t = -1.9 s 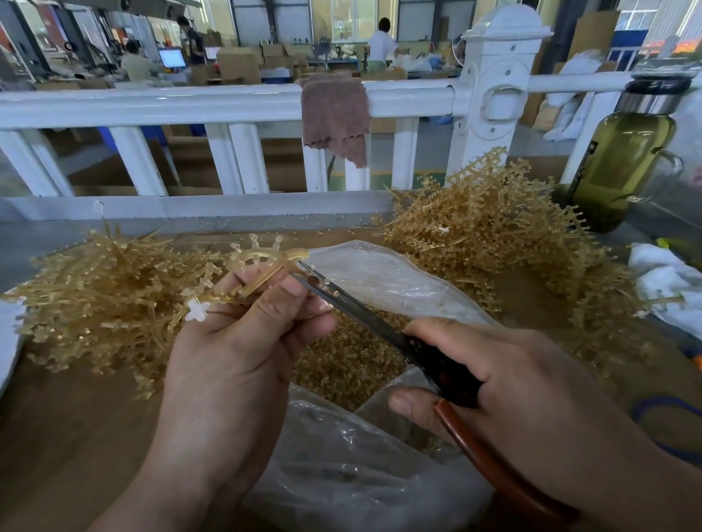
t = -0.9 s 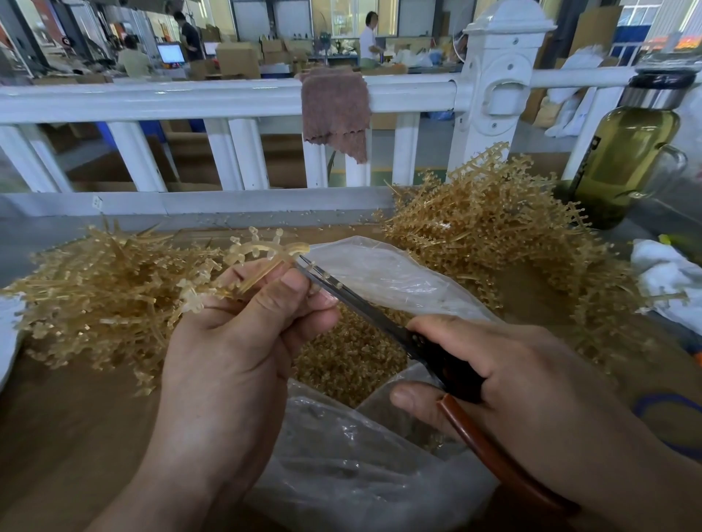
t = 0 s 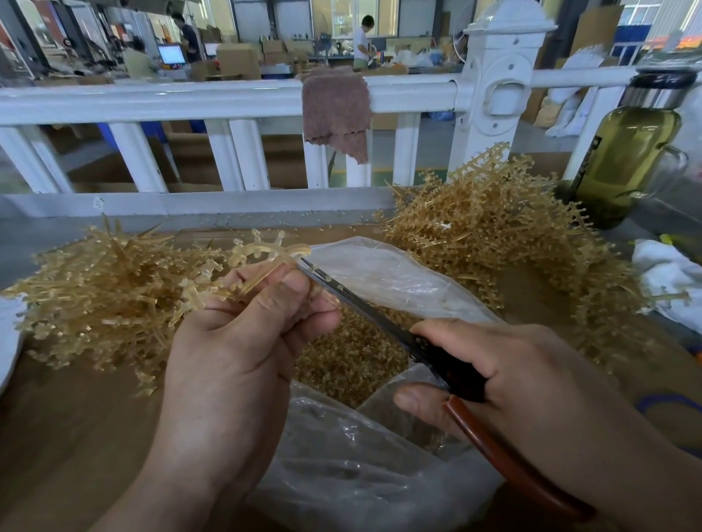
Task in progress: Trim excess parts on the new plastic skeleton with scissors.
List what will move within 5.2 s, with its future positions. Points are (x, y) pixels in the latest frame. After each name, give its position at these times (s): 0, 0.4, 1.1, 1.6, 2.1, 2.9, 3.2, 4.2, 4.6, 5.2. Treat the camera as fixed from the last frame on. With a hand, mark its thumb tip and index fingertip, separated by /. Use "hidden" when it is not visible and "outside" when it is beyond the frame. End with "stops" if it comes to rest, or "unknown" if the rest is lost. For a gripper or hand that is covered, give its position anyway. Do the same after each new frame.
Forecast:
left hand: (302, 278)/(312, 278) (299, 280)/(311, 277) (299, 283)/(309, 280) (297, 273)/(316, 276) (305, 279)/(313, 287) (302, 285)/(305, 283) (301, 289)/(303, 283) (306, 280)/(305, 281) (301, 280)/(304, 278) (288, 273)/(292, 277)
right hand: (400, 395)/(412, 359) (402, 390)/(421, 361) (393, 391)/(417, 368) (397, 387)/(422, 371) (402, 388)/(436, 381) (395, 401)/(422, 373) (395, 400)/(420, 371) (401, 386)/(424, 377) (402, 383)/(426, 376) (392, 393)/(412, 374)

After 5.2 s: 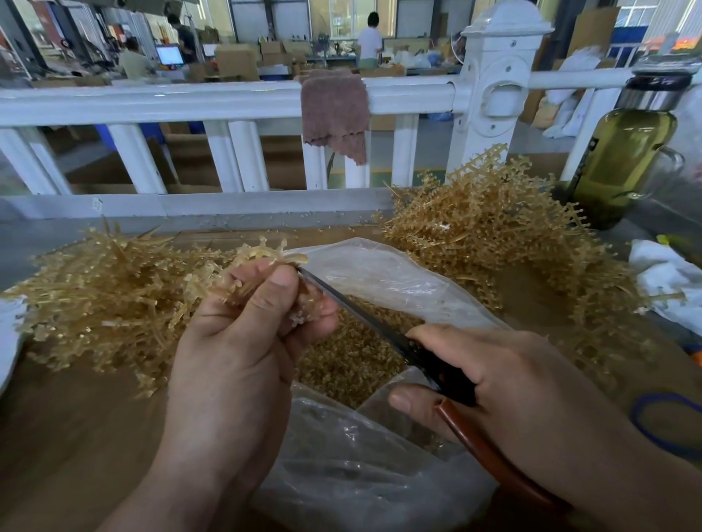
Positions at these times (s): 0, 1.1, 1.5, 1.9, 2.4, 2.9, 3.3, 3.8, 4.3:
amber branched plastic skeleton: (254, 272) (267, 277) (268, 276) (279, 277) (278, 277) (274, 275) (274, 276) (268, 273) (263, 269)
left hand: (289, 274)/(293, 278) (296, 280)/(308, 284) (298, 284)/(309, 282) (300, 280)/(311, 286) (299, 284)/(299, 285) (299, 284)/(301, 289) (298, 285)/(303, 291) (298, 280)/(295, 284) (289, 277)/(281, 285)
right hand: (393, 393)/(413, 374) (397, 392)/(439, 385) (399, 392)/(446, 389) (393, 392)/(447, 390) (394, 398)/(434, 385) (389, 395)/(426, 385) (385, 393)/(425, 393) (392, 397)/(425, 388) (389, 392)/(399, 358)

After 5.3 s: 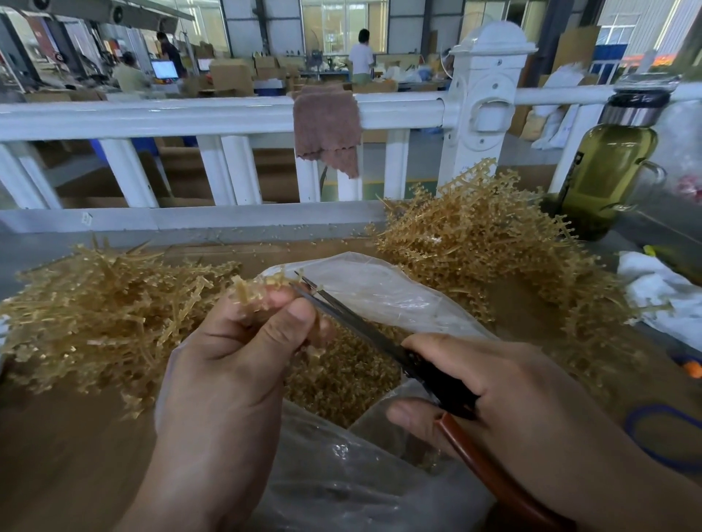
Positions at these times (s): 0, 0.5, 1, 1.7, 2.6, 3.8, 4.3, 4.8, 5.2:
scissors with red-brown handles: (418, 367) (420, 365) (415, 367) (418, 369) (423, 371) (432, 367) (433, 372) (427, 374) (427, 336)
amber branched plastic skeleton: (270, 290) (276, 289) (274, 292) (274, 295) (254, 317) (284, 307) (286, 304) (286, 300) (328, 313)
left hand: (306, 304)/(308, 301) (317, 308)/(318, 305) (309, 310)/(312, 311) (307, 311)/(303, 307) (303, 307)/(308, 309) (323, 315)/(324, 313) (314, 317)/(327, 327) (332, 309)/(328, 324) (362, 331)/(372, 356)
right hand: (393, 418)/(391, 352) (394, 409)/(398, 357) (393, 404)/(401, 381) (387, 403)/(428, 397) (404, 405)/(440, 399) (410, 408)/(433, 389) (410, 407)/(452, 402) (405, 414)/(448, 405) (385, 402)/(387, 330)

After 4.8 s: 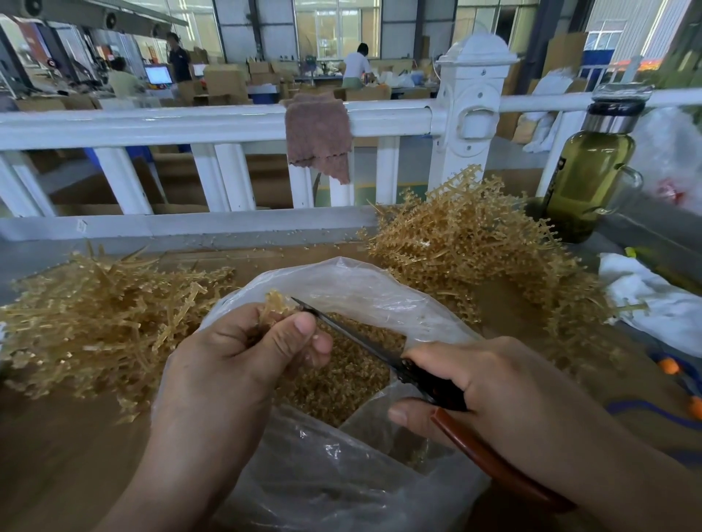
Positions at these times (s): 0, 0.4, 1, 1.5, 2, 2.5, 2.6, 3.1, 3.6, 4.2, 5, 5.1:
scissors with red-brown handles: (411, 373) (409, 337) (446, 327) (428, 342) (403, 366) (403, 368) (404, 368) (405, 369) stops
amber branched plastic skeleton: (278, 305) (317, 317) (376, 336) (304, 291) (249, 260) (250, 260) (252, 261) (261, 261) (273, 264) (272, 266) (282, 273) (284, 273)
left hand: (321, 313)/(318, 327) (348, 333)/(359, 357) (374, 370)/(378, 361) (305, 315)/(318, 320) (263, 293)/(264, 298) (260, 293)/(260, 299) (262, 293)/(260, 299) (268, 299)/(269, 303) (273, 303)/(280, 303) (274, 304)/(274, 308) (281, 311)/(286, 305) (283, 311)/(285, 307)
right hand: (389, 411)/(432, 402) (370, 399)/(372, 332) (399, 355)/(403, 301) (377, 380)/(387, 326) (383, 416)/(391, 369) (382, 413)/(396, 370) (381, 412)/(395, 373) (383, 411)/(400, 376) (390, 410)/(404, 384) (400, 405)/(403, 383) (391, 408)/(427, 396) (395, 410)/(425, 398)

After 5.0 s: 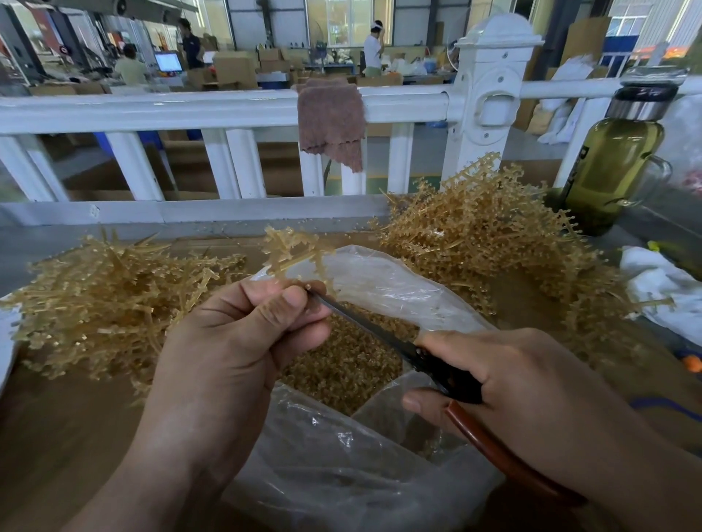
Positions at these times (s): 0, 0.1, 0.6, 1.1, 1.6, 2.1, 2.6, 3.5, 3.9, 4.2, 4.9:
amber branched plastic skeleton: (296, 258) (298, 258) (295, 255) (296, 257) (294, 254) (303, 260) (310, 263) (307, 274) stops
left hand: (295, 297)/(300, 291) (297, 297)/(299, 293) (292, 293)/(304, 287) (291, 293)/(303, 290) (292, 292)/(302, 291) (298, 299)/(294, 295) (306, 300)/(312, 298) (309, 295)/(312, 310) (291, 291)/(296, 300) stops
right hand: (408, 399)/(444, 388) (412, 402)/(441, 390) (411, 400)/(451, 398) (404, 394)/(450, 392) (407, 396)/(453, 393) (398, 402)/(427, 382) (406, 396)/(457, 393) (390, 400)/(425, 382) (397, 400)/(434, 382) (395, 401)/(431, 386) (386, 400)/(414, 383)

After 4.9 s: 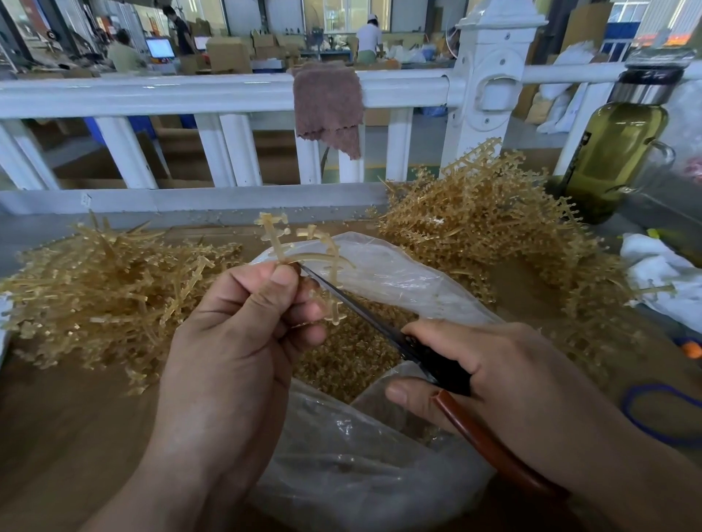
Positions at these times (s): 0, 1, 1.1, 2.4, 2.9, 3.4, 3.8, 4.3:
amber branched plastic skeleton: (302, 257) (299, 260) (299, 262) (291, 268) (298, 278) (305, 282) (307, 284) (309, 287)
left hand: (290, 277)/(293, 289) (291, 282)/(294, 293) (293, 282)/(295, 293) (275, 270)/(279, 278) (288, 272)/(284, 287) (305, 273)/(293, 292) (295, 285)/(298, 289) (292, 280)/(296, 283)
right hand: (387, 386)/(414, 370) (383, 389)/(440, 389) (384, 384)/(438, 390) (385, 385)/(420, 376) (385, 384)/(409, 368) (390, 385)/(422, 370) (393, 397)/(407, 363) (389, 394)/(407, 362)

